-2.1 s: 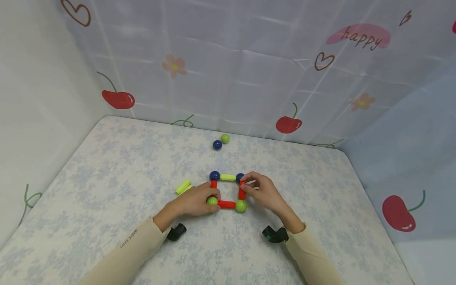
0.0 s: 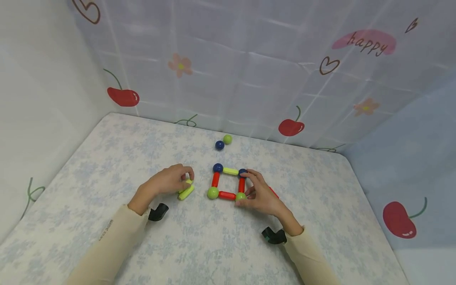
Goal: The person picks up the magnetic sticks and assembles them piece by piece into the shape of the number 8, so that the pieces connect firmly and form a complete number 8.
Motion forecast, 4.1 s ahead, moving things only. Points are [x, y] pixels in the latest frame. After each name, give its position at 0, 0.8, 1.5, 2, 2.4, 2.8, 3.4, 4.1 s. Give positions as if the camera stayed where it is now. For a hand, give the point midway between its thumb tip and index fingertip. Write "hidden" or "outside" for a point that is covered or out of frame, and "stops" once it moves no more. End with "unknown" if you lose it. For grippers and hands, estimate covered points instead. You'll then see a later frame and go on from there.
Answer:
yellow-green magnetic stick: [187, 183] [187, 179] [207, 205] stops
left hand: [193, 183] [192, 180] [214, 196] [216, 197] [218, 196] [217, 194] [219, 150] [223, 147]

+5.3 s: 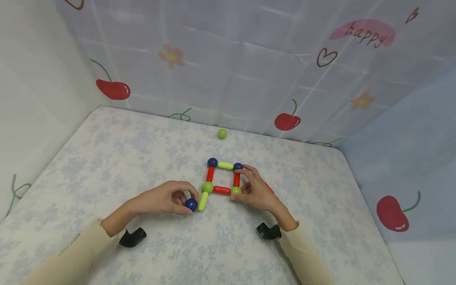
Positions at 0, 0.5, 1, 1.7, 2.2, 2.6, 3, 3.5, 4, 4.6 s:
dark blue magnetic ball: [191, 204] [191, 217] [193, 216] [201, 217] stops
red magnetic stick: [269, 188] [268, 189] [268, 191] [237, 207] [219, 221] stops
green magnetic ball: [222, 134] [222, 134] [222, 134] [222, 134] [222, 134] [222, 134] [222, 134] [222, 134] [227, 141] [238, 188]
left hand: [197, 207] [197, 219] [200, 219] [206, 219] [208, 220] stops
right hand: [234, 184] [241, 181] [264, 189] [235, 208] [218, 223] [216, 222] [222, 172] [223, 136] [226, 144] [238, 190]

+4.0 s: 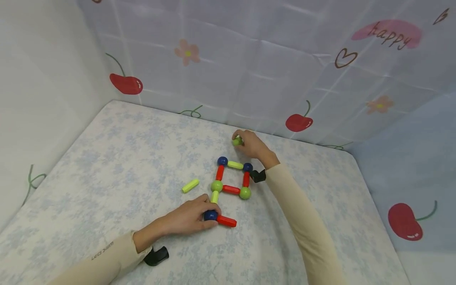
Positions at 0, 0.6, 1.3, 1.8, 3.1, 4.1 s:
green magnetic ball: [237, 140] [248, 189] [242, 225] stops
yellow-green magnetic stick: [190, 186] [190, 186] [190, 186] [190, 186] [234, 203] [244, 209]
left hand: [221, 222] [221, 221] [221, 220] [205, 193] [241, 204] [249, 207]
right hand: [236, 143] [248, 190] [240, 226] [248, 190] [248, 187] [248, 186]

